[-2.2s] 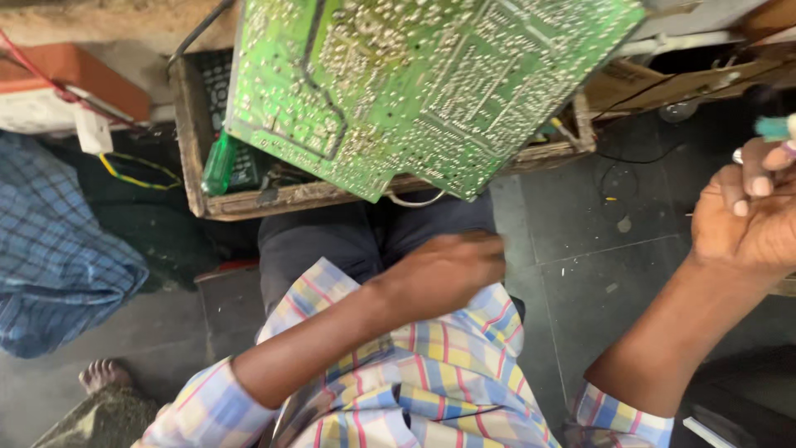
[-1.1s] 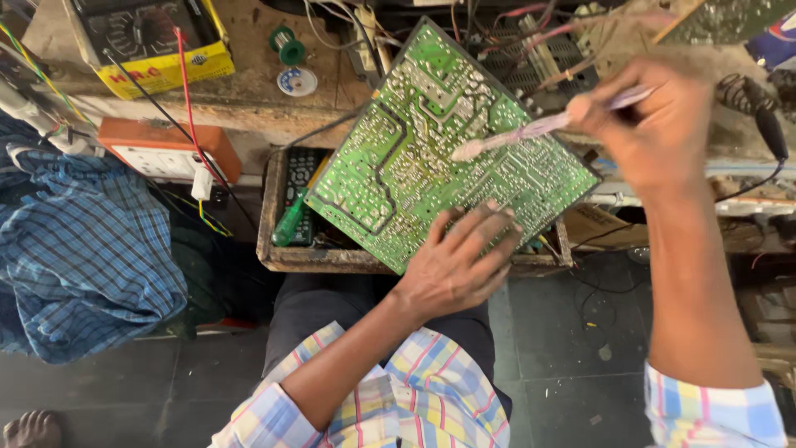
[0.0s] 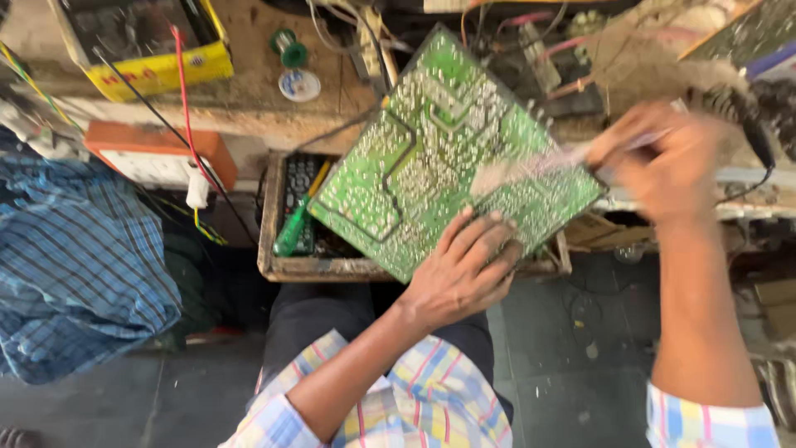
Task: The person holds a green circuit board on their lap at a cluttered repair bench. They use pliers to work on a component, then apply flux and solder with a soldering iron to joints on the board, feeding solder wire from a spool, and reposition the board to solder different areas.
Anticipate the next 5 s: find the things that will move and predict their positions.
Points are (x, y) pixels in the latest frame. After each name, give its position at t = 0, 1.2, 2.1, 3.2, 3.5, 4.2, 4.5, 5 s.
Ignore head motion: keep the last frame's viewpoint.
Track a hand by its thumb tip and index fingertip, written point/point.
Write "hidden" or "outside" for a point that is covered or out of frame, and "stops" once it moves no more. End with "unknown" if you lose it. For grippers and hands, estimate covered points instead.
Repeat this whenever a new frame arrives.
green circuit board: (450, 162) (468, 164) (500, 176) (494, 181) stops
green solder wire spool: (290, 47) (290, 47) (290, 47) (290, 47) (290, 107) (369, 209) (372, 228) (392, 246)
black-handled soldering iron: (750, 128) (750, 128) (750, 128) (750, 128) (775, 132) outside outside outside
left hand: (508, 270)/(517, 244) (327, 177)/(333, 160) (370, 212)/(374, 195) (271, 20)/outside (263, 106)/(272, 94) (389, 219)/(384, 208) (404, 226)/(399, 224) (428, 247)/(422, 242)
right hand: (618, 134)/(629, 135) (574, 235)/(577, 223) (586, 231)/(604, 206) (741, 173)/(746, 166) (720, 134)/(720, 133) (790, 140)/(784, 149) outside outside

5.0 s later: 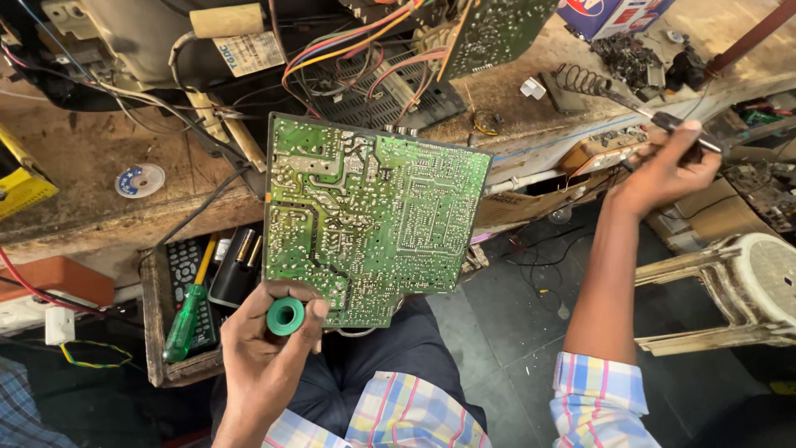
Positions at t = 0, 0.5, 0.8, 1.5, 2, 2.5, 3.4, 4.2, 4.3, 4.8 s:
green solder wire spool: (285, 316) (316, 324) (356, 346) (316, 330) (241, 272) (230, 241) (232, 234) (241, 227) (241, 226) (245, 221)
black-handled soldering iron: (659, 118) (594, 224) (512, 250) (421, 227) (391, 196) (415, 185) (407, 185) stops
left hand: (320, 306)/(314, 301) (358, 320)/(349, 315) (392, 348)/(378, 339) (328, 337)/(340, 312) (266, 255)/(260, 252) (245, 219)/(243, 219) (247, 211)/(248, 214) (255, 204)/(250, 210) (255, 205)/(252, 209) (258, 200)/(256, 205)
right hand: (695, 129)/(687, 131) (630, 226)/(611, 232) (559, 299)/(551, 262) (400, 281)/(433, 260) (407, 238)/(419, 196) (450, 191)/(447, 178) (433, 195)/(435, 175) (430, 210)/(435, 183) stops

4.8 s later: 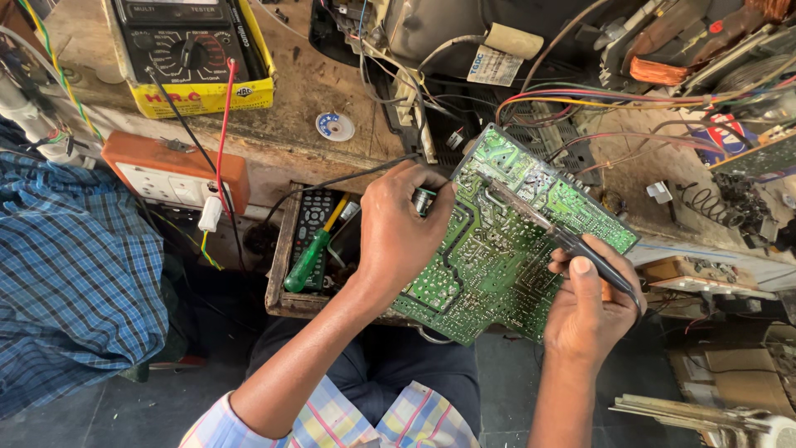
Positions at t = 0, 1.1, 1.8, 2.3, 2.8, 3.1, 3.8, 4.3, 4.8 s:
green solder wire spool: (424, 200) (411, 206) (435, 206) (439, 206) (441, 204) (431, 207) (364, 258) (369, 262) (470, 346)
black-handled soldering iron: (562, 236) (574, 237) (562, 237) (562, 236) (562, 238) (561, 242) (559, 244) (562, 243) (556, 289)
left hand: (450, 189)/(442, 192) (438, 196)/(429, 196) (453, 197)/(446, 193) (455, 197)/(447, 194) (458, 197)/(450, 194) (449, 197)/(442, 192) (396, 249)/(391, 249) (404, 254)/(398, 254) (507, 351)/(498, 338)
right hand: (581, 260)/(592, 241) (594, 264)/(605, 243) (583, 262)/(594, 242) (584, 263)/(592, 243) (584, 266)/(592, 244) (580, 267)/(590, 246) (580, 272)/(588, 249) (585, 276)/(590, 255) (540, 343)/(569, 316)

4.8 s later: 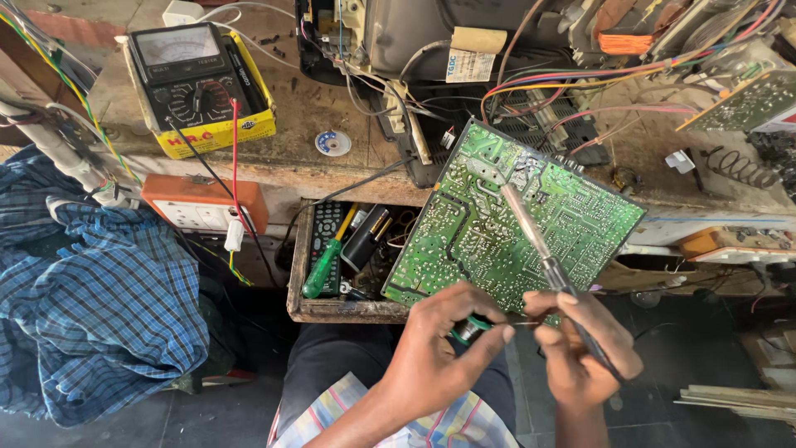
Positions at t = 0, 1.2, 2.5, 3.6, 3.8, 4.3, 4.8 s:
green solder wire spool: (470, 331) (384, 226) (393, 216) (403, 191) stops
black-handled soldering iron: (553, 270) (562, 253) (542, 242) stops
left hand: (506, 333)/(496, 321) (420, 217)/(413, 217) (423, 203)/(419, 211) (438, 189)/(416, 187) stops
right hand: (544, 324)/(569, 295) (590, 305)/(592, 266) (573, 271)/(567, 248) (571, 277)/(567, 250) stops

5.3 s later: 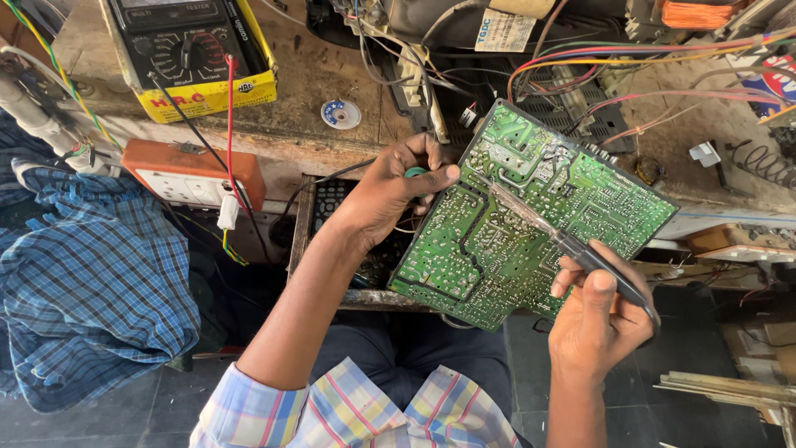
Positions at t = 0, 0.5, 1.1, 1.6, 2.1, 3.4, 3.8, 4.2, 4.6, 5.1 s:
left hand: (454, 172)/(431, 170) (455, 173)/(432, 170) (455, 179)/(431, 174) (452, 180)/(435, 173) (457, 188)/(437, 173) stops
right hand: (601, 279)/(595, 250) (602, 280)/(600, 250) (579, 281)/(588, 256) (585, 283)/(592, 257) (584, 284)/(590, 256) (593, 287)/(599, 260) (588, 286)/(591, 261) stops

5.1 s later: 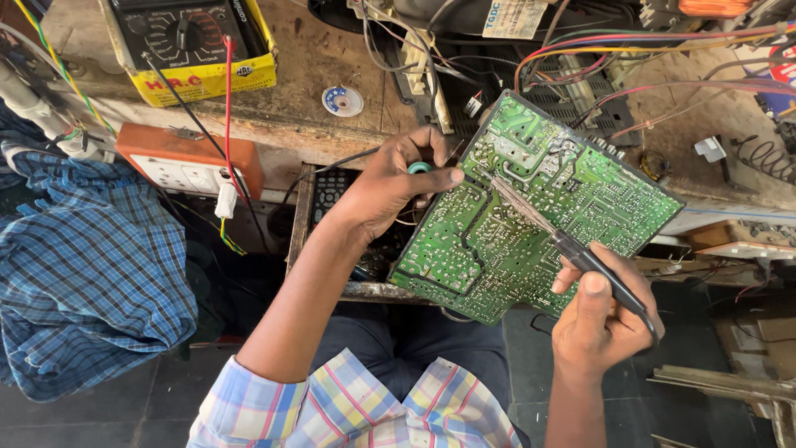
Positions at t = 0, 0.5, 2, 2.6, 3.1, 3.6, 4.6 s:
green solder wire spool: (419, 169) (420, 170) (419, 170) (420, 171) (419, 171) (403, 181) (417, 182)
black-handled soldering iron: (563, 240) (573, 238) (577, 238) (577, 237) (586, 239) (587, 238) (579, 234)
left hand: (461, 179)/(436, 167) (461, 179)/(436, 166) (460, 180)/(435, 167) (460, 177)/(438, 167) (462, 176)/(443, 166) (441, 165)/(430, 173) (452, 169)/(441, 171)
right hand: (593, 278)/(595, 253) (603, 277)/(603, 251) (610, 276)/(608, 248) (608, 275)/(607, 249) (617, 279)/(618, 252) (618, 278)/(618, 251) (610, 272)/(611, 244)

